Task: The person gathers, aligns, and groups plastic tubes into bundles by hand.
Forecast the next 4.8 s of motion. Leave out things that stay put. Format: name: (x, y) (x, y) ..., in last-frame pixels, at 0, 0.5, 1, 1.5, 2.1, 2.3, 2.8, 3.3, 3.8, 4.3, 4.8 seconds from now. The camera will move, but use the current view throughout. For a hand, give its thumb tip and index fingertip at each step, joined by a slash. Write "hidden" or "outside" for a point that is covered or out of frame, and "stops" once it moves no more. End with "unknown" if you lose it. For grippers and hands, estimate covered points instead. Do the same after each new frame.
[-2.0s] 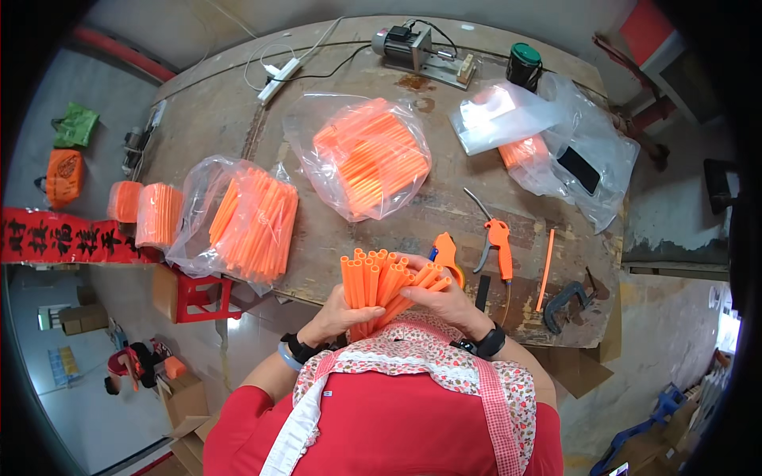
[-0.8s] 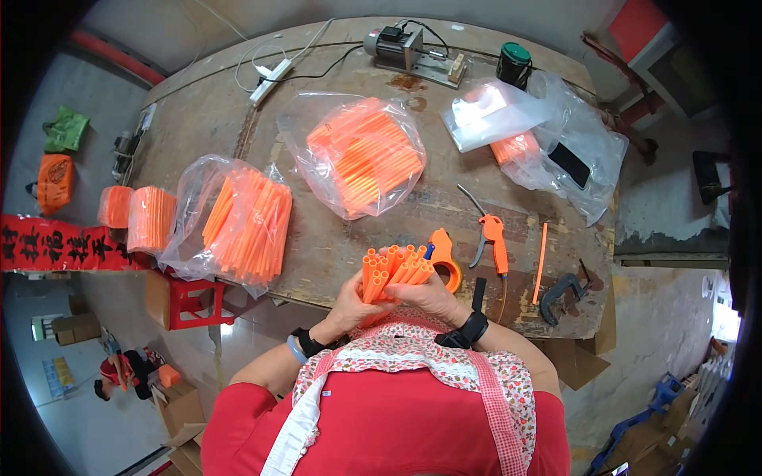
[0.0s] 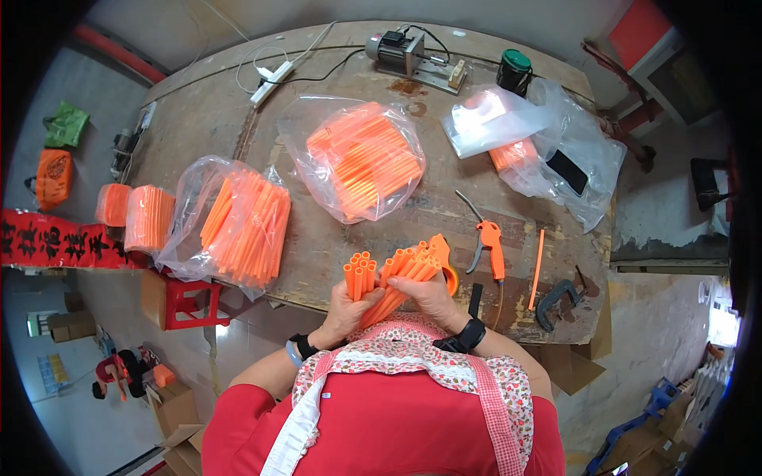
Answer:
left hand: (380, 292)/(378, 280) (384, 298)/(379, 287) (383, 298)/(381, 287) (379, 294)/(379, 288) (374, 292)/(374, 284) (381, 300)/(379, 285) (390, 312)/(388, 273) (394, 311)/(391, 273) (393, 309)/(390, 273) (394, 300)/(394, 277) (395, 301)/(396, 279)
right hand: (392, 279)/(391, 260) (403, 268)/(399, 255) (402, 264)/(403, 249) (396, 268)/(399, 249) (396, 268)/(399, 244) (395, 269)/(399, 244) (392, 306)/(367, 256) (396, 305)/(373, 252) (397, 301)/(377, 249) (399, 297)/(382, 246) (401, 297)/(385, 244)

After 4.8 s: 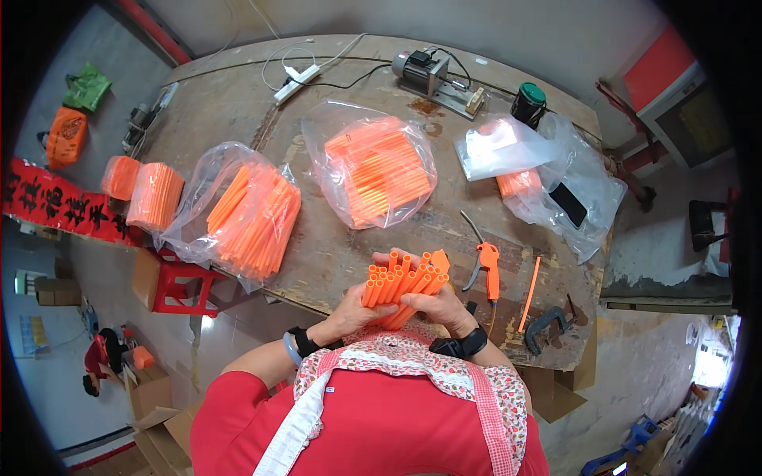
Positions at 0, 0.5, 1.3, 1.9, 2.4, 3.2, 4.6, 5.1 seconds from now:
left hand: (394, 307)/(397, 287) (409, 309)/(417, 270) (391, 318)/(410, 287) (389, 321)/(393, 280) (388, 320)/(395, 288) (400, 332)/(407, 293) (386, 328)/(391, 294) (381, 324)/(389, 297)
right hand: (403, 301)/(393, 250) (395, 268)/(402, 232) (390, 285)/(395, 246) (386, 295)/(384, 260) (391, 301)/(387, 261) (388, 323)/(378, 261) (390, 324)/(377, 280) (395, 316)/(385, 266)

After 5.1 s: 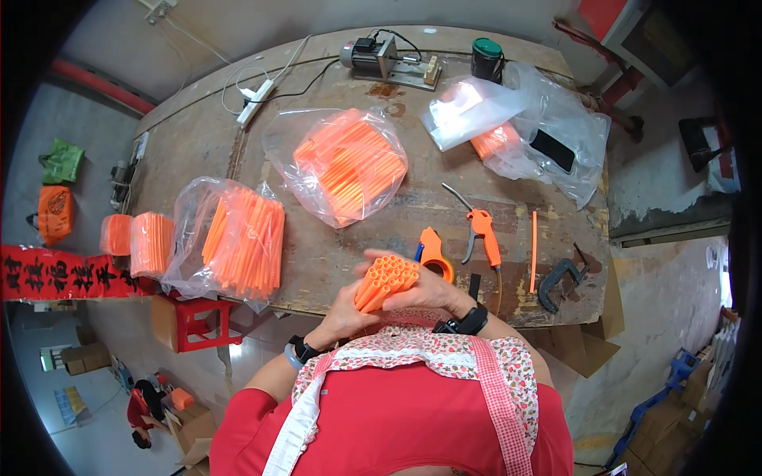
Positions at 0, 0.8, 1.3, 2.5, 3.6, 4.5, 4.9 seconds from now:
bundle of orange plastic tubes: (386, 283) (372, 286) (366, 286) (360, 280) (381, 274) (378, 269) (243, 259)
left hand: (382, 316)/(385, 287) (380, 319)/(382, 290) (375, 314)/(378, 285) (360, 285)/(357, 243) (387, 276)/(385, 263) (394, 286)/(376, 256) (260, 261)/(245, 234)
right hand: (386, 306)/(367, 259) (410, 240)/(371, 249) (398, 277)/(392, 234) (384, 325)/(378, 310) (380, 299)/(370, 273) (369, 308)/(357, 280) (342, 311)/(329, 268)

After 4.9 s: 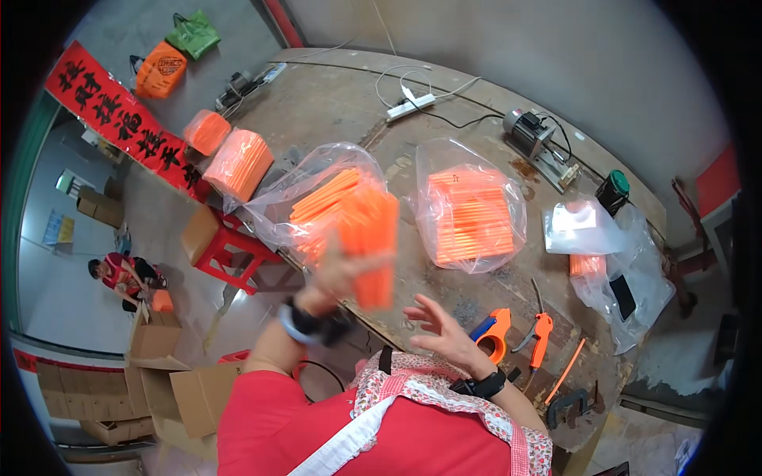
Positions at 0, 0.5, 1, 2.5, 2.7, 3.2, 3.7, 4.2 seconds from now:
bundle of orange plastic tubes: (369, 246) (355, 200) hidden hidden hidden hidden hidden hidden
bundle of orange plastic tubes: hidden hidden (477, 226) (484, 208) (489, 211) (533, 261) (507, 225) (520, 232)
orange air blow gun: (542, 333) (542, 333) (542, 333) (541, 390) (534, 396) (516, 408) (520, 408) (528, 405)
left hand: (389, 260)/(382, 225) (359, 198)/(356, 166) (463, 239)/(467, 237) (490, 220)/(509, 201) (498, 222)/(523, 214) (529, 265)/(545, 257) (510, 201)/(513, 201) (534, 222)/(533, 211)
right hand: (412, 340)/(419, 295) (459, 341)/(459, 323) (538, 360)/(550, 352) (512, 404)/(517, 390) (509, 413)/(516, 397) (499, 423)/(512, 403) (497, 417)/(503, 414) (506, 415)/(511, 407)

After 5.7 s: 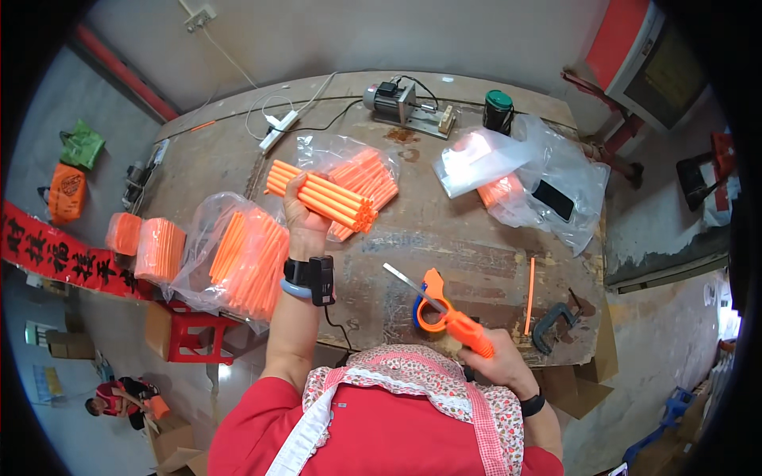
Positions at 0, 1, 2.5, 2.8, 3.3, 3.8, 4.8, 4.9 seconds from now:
bundle of orange plastic tubes: (321, 196) (363, 292) (413, 321) (414, 321) (410, 309) (393, 344) (400, 319) (400, 320)
orange air blow gun: (464, 330) (488, 264) stops
left hand: (303, 174)/(310, 171) (379, 291)/(378, 277) (407, 347)/(412, 327) (405, 344)/(408, 325) (418, 339)/(428, 304) (416, 340)/(423, 337) (410, 332)/(423, 298) (408, 334)/(420, 299)
right hand: (463, 354)/(462, 339) (488, 267)/(499, 246) (419, 338)/(394, 296) (416, 339)/(394, 295) (399, 327)/(393, 262) (438, 325)/(418, 308) (405, 358)/(393, 334) (404, 358)/(393, 334)

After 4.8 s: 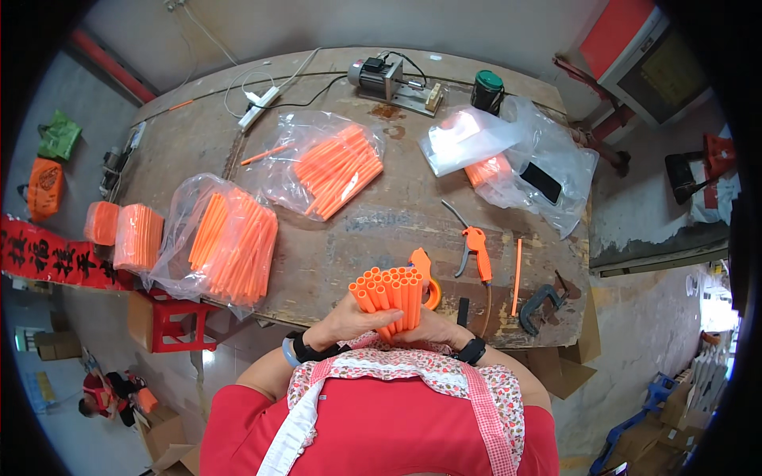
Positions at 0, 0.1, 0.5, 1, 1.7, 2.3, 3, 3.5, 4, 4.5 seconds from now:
bundle of orange plastic tubes: (389, 301) (389, 302) (390, 287) (176, 235) (208, 228) hidden hidden hidden hidden hidden
left hand: (402, 315)/(414, 279) (399, 318)/(410, 281) (408, 306)/(404, 266) (196, 217)/(191, 190) (227, 230)/(211, 212) (173, 343)/(166, 338) (71, 263)/(73, 256) (146, 109)/(148, 106) (158, 95)/(161, 94) (195, 104)/(197, 101)
right hand: (394, 340)/(381, 316) (393, 341)/(381, 316) (386, 334)/(376, 308) (398, 320)/(389, 296) (422, 310)/(418, 297) (400, 337)/(392, 325) (318, 321)/(320, 307) (288, 325)/(294, 313) (271, 275)/(284, 266) (284, 265)/(299, 258)

